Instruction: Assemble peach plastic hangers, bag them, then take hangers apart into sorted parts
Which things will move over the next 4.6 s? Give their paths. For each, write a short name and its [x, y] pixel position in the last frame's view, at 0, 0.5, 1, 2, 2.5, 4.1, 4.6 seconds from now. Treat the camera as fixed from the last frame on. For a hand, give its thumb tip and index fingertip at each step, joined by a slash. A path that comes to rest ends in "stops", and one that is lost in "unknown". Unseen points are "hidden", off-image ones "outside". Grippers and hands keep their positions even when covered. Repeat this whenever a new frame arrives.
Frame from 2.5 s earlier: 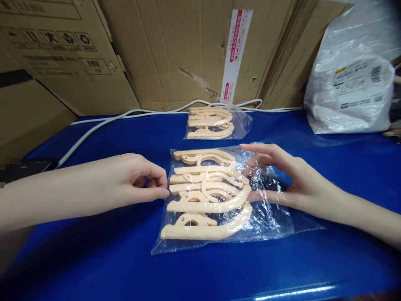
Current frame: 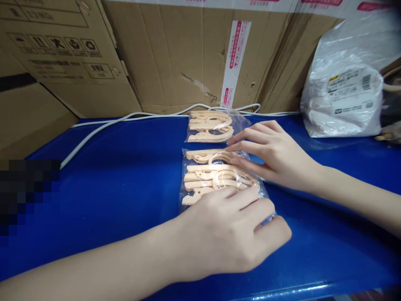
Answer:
clear plastic bag: [222, 182] [226, 185] [224, 185] [235, 185] [238, 177] [207, 115] [209, 116]
bunch of folded peach hangers: [218, 180] [219, 179] [218, 179] [230, 174] [233, 171] [206, 115] [206, 115]
left hand: [270, 224]/[273, 221] [257, 220]/[254, 193] [256, 222]/[255, 194] [267, 231]/[274, 201] [271, 225]/[277, 194] [204, 154]/[212, 139] [203, 140]/[215, 126]
right hand: [232, 159]/[225, 155] [239, 165]/[222, 159] [236, 162]/[226, 165] [238, 153]/[237, 158] [244, 151]/[234, 151] unknown

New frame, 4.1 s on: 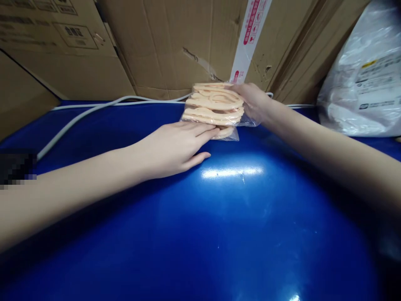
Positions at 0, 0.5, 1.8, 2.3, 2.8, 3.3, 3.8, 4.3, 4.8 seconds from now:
clear plastic bag: [214, 104] [215, 105] [218, 106] [222, 107] [222, 107] [222, 107] [222, 107] [222, 107] [226, 102]
left hand: [208, 152]/[218, 133] [206, 134]/[222, 117] [213, 134]/[213, 100] [229, 184]/[216, 142] [226, 193]/[217, 157] [225, 194]/[218, 157] [225, 194]/[218, 158] [213, 152]/[203, 139] [201, 84]/[201, 88]

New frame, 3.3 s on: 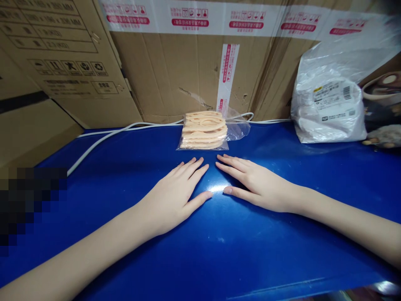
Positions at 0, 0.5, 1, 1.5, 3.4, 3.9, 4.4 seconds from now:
clear plastic bag: [208, 128] [208, 128] [208, 128] [213, 123] [207, 135] [349, 168] [355, 167]
clear plastic bag: [204, 146] [204, 146] [204, 146] [204, 146] hidden [205, 135] [212, 136]
bunch of folded peach hangers: [204, 127] [204, 127] [204, 127] [208, 122] [238, 211] stops
bunch of folded peach hangers: [202, 145] [202, 145] [202, 145] [202, 145] [202, 145] [202, 135] [208, 136]
left hand: [213, 192]/[208, 165] [213, 193]/[209, 166] [201, 160]/[196, 152] [193, 112]/[193, 114] [163, 124]/[171, 111] [193, 134]/[183, 132] [195, 128]/[189, 132]
right hand: [224, 192]/[215, 164] [224, 191]/[214, 164] [232, 156]/[219, 152] [222, 116]/[221, 123] [257, 126]/[242, 134] unknown

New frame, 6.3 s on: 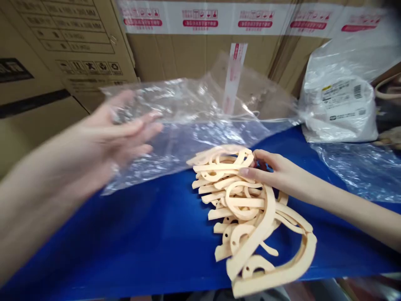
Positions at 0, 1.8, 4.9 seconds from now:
bunch of folded peach hangers: [241, 192] [215, 172] [215, 172]
right hand: [237, 169]/[249, 173] [253, 150]/[252, 125] unknown

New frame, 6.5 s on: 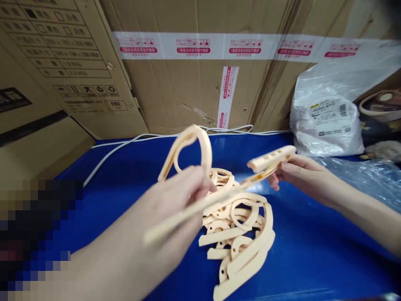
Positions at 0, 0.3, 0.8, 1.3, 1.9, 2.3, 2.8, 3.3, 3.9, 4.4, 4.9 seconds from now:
peach folding hanger: [188, 146] [215, 199] [200, 207] stops
peach folding hanger: [254, 174] [247, 130] [215, 137] [218, 94] [253, 139] [267, 142] [247, 98] [210, 138] [203, 122] [184, 119] [198, 117]
small peach hanger clip: hidden hidden hidden hidden [190, 139] [191, 135] [181, 134] stops
peach hanger arm: hidden hidden hidden hidden hidden hidden hidden hidden [218, 118] [230, 125] [237, 131]
left hand: [203, 197]/[200, 211] [204, 234]/[220, 238] [202, 183]/[207, 179] [192, 65]/[194, 75] [206, 119]/[208, 127] [195, 126]/[194, 135] [210, 118]/[216, 133] [192, 129]/[193, 122] [207, 121]/[214, 122] [202, 120]/[206, 126] unknown
right hand: [278, 164]/[271, 174] [266, 141]/[267, 149] [235, 137]/[236, 144] [232, 94]/[236, 103] [224, 123]/[219, 124] [221, 120]/[222, 129] [275, 69]/[272, 65] [230, 137]/[236, 133] [220, 121]/[222, 122] [232, 129]/[233, 134] [220, 135]/[201, 130]

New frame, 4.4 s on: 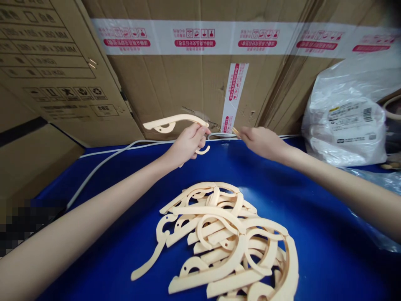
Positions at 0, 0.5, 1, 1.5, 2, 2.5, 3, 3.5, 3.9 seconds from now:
peach folding hanger: [185, 127] [203, 128] [230, 130] [230, 138] [232, 117] [255, 135] [265, 133] [223, 139] [244, 141]
peach hanger arm: [238, 133] [247, 142] [259, 154] stops
peach hanger hook: hidden hidden hidden [212, 146] [208, 132] [228, 141] [215, 149] stops
small peach hanger clip: hidden hidden hidden hidden hidden hidden hidden [203, 160] [206, 135]
right hand: [240, 137]/[240, 141] [229, 151]/[207, 144] [236, 130]/[219, 137] [226, 138]/[225, 137] [238, 111]/[230, 109] [237, 124]/[238, 130] [252, 111]/[255, 111] [233, 141]/[234, 140] [237, 129]/[235, 141]

